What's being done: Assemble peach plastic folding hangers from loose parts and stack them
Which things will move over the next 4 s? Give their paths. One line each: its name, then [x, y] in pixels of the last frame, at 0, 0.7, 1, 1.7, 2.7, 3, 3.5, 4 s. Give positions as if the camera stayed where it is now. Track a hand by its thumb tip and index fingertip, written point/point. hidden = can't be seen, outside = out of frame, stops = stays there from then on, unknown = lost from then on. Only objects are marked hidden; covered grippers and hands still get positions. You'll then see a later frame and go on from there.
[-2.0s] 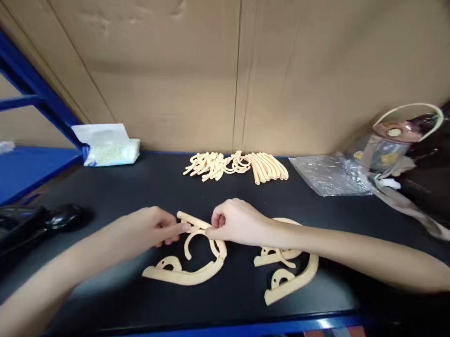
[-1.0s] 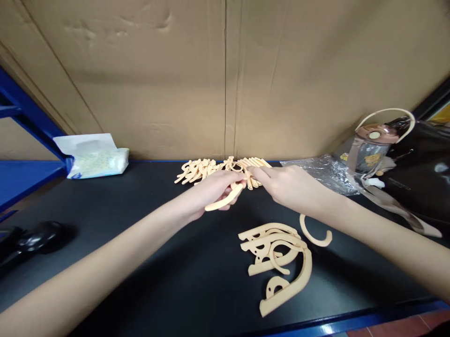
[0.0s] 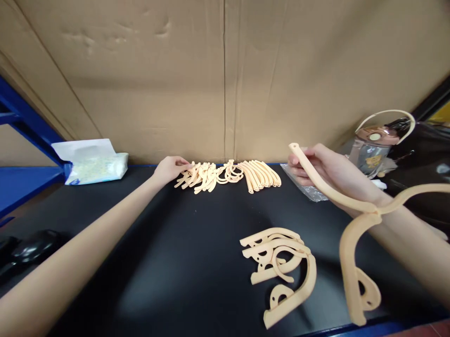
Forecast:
peach folding hanger: [366, 215] [214, 183] [212, 203] [210, 211] [202, 209] [202, 211] [202, 211] [205, 224]
peach hanger arm: hidden hidden [237, 191] [243, 183] [274, 170] [274, 170] [272, 171] hidden
left hand: [192, 161]/[190, 160] [218, 188]/[229, 193] [232, 212]/[236, 210] [233, 227]/[235, 223] [221, 204]/[227, 201] [220, 204]/[228, 200] [219, 203]/[227, 199] [200, 186]/[213, 207]
right hand: [295, 152]/[300, 162] [256, 188]/[258, 181] [240, 193]/[241, 193] [250, 185]/[244, 189] [269, 161]/[271, 162] [267, 164]/[270, 164] [270, 161]/[268, 161] [198, 253]/[216, 242]

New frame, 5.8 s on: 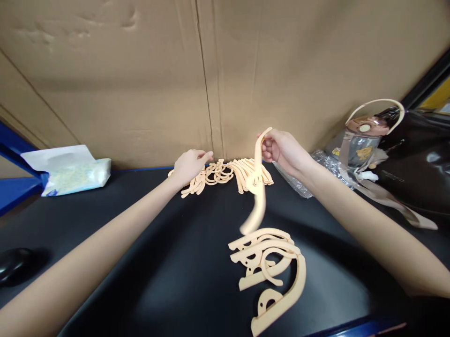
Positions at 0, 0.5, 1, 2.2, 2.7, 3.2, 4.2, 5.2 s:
peach folding hanger: [257, 183] [235, 158] [236, 169] [269, 168] hidden hidden hidden hidden
peach folding hanger: [263, 238] [263, 238] [263, 238] [263, 238] [265, 238] [258, 219] [293, 229] [269, 212]
peach hanger clip: hidden hidden [224, 177] [178, 174] hidden hidden hidden hidden
peach hanger clip: hidden hidden hidden hidden hidden hidden [207, 212] [187, 171]
left hand: [214, 152]/[214, 160] [222, 168]/[218, 179] [232, 179]/[225, 195] [188, 170]/[182, 176] [239, 242]/[236, 242] [227, 203]/[224, 199] [222, 180]/[226, 192] [198, 153]/[199, 158]
right hand: [263, 137]/[258, 141] [247, 158]/[247, 160] [251, 168]/[244, 170] [260, 162]/[264, 160] [247, 198]/[251, 201] [242, 203]/[244, 206] [243, 178]/[239, 182] [278, 148]/[274, 150]

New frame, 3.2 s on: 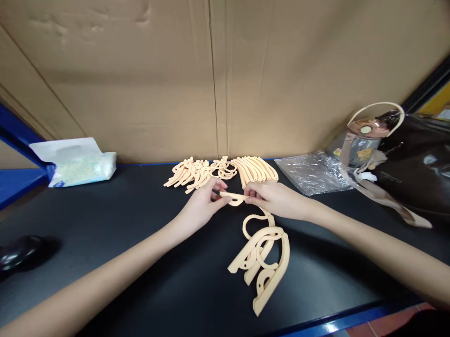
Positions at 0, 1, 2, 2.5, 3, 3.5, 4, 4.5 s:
peach folding hanger: [262, 213] [296, 222] [272, 206] [224, 182] [223, 201] [210, 208] [206, 202] [230, 187]
peach hanger clip: hidden [213, 204] [192, 166] hidden hidden hidden hidden hidden
peach hanger arm: hidden hidden hidden hidden [244, 189] [265, 164] [255, 164] hidden
left hand: [231, 198]/[229, 194] [228, 175]/[232, 185] [203, 148]/[203, 154] [236, 190]/[229, 188] [246, 207]/[244, 209] [237, 210]/[236, 211] [221, 190]/[226, 189] [241, 179]/[248, 186]
right hand: [246, 198]/[247, 201] [248, 173]/[243, 177] [282, 145]/[280, 146] [265, 172]/[269, 172] [259, 190]/[247, 186] [265, 160]/[265, 168] [244, 155]/[249, 156] [227, 164]/[236, 177]

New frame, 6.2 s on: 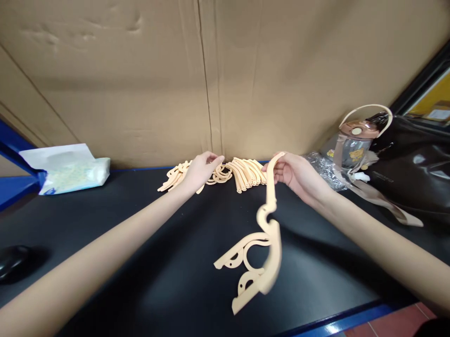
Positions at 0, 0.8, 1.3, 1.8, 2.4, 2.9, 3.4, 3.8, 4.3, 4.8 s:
peach folding hanger: [270, 217] [236, 196] [275, 176] [256, 168] hidden hidden hidden hidden hidden hidden
peach hanger clip: hidden [220, 211] [217, 186] [190, 170] hidden hidden hidden hidden hidden hidden
left hand: [224, 156]/[222, 160] [234, 202]/[233, 216] [217, 192]/[214, 204] [197, 167]/[193, 164] [213, 184]/[203, 175] [204, 173]/[201, 165] [201, 171]/[198, 163] [202, 170]/[198, 163] [202, 167]/[197, 161] [198, 168]/[192, 165]
right hand: [273, 159]/[274, 162] [248, 197]/[241, 192] [263, 157]/[259, 169] [241, 157]/[249, 157] [242, 172]/[244, 178] [256, 191]/[254, 196] [256, 196]/[254, 201] [257, 197]/[256, 201] [258, 198]/[257, 203] [257, 201]/[256, 206]

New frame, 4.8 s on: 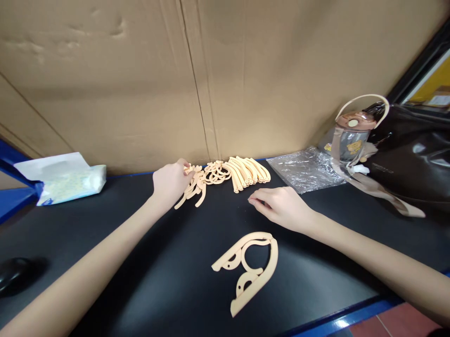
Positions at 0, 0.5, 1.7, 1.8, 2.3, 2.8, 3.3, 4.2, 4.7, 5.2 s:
peach folding hanger: [254, 265] [254, 265] [245, 238] [256, 237] [295, 248] [346, 220] [217, 196] [209, 240] [195, 227] [211, 203]
peach hanger clip: hidden hidden hidden hidden [224, 237] [181, 174] hidden hidden hidden hidden
peach hanger arm: hidden hidden hidden hidden hidden hidden hidden [232, 216] [265, 163] [246, 168]
left hand: [194, 170]/[188, 168] [202, 185]/[194, 168] [230, 216]/[232, 219] [226, 210]/[228, 217] [227, 202]/[219, 225] [190, 168]/[188, 178] [202, 173]/[219, 200] [237, 226]/[233, 239] [226, 211]/[224, 219] [215, 170]/[214, 186]
right hand: [254, 200]/[253, 205] [254, 201]/[252, 205] [237, 218]/[248, 219] [241, 212]/[250, 214] [244, 199]/[238, 202] [272, 159]/[265, 167] [261, 173]/[266, 171] [245, 217]/[236, 210] [258, 153]/[260, 157] [235, 155]/[239, 169]

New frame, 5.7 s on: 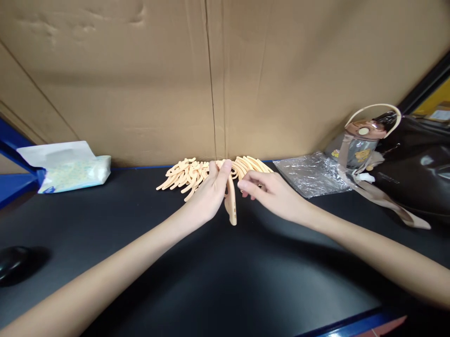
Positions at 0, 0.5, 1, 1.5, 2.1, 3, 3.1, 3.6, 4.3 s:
peach folding hanger: [231, 195] [248, 173] [312, 225] [361, 231] [279, 234] [239, 198] [239, 198] [245, 166] hidden
peach hanger hook: hidden hidden [257, 220] [215, 159] [219, 167] hidden hidden hidden hidden
peach hanger clip: hidden hidden hidden hidden hidden [224, 214] [224, 214] [182, 163] hidden
left hand: [233, 161]/[226, 179] [238, 170]/[237, 185] [262, 201]/[262, 219] [219, 150]/[216, 150] [224, 158]/[219, 155] [239, 206]/[234, 218] [238, 206]/[231, 218] [190, 166]/[188, 173] [198, 190]/[195, 191]
right hand: [237, 184]/[244, 195] [256, 164]/[255, 165] [280, 192]/[269, 196] [283, 174]/[286, 181] [287, 174]/[288, 177] [253, 199]/[250, 204] [254, 199]/[248, 202] [235, 160]/[241, 156] [238, 171]/[242, 168]

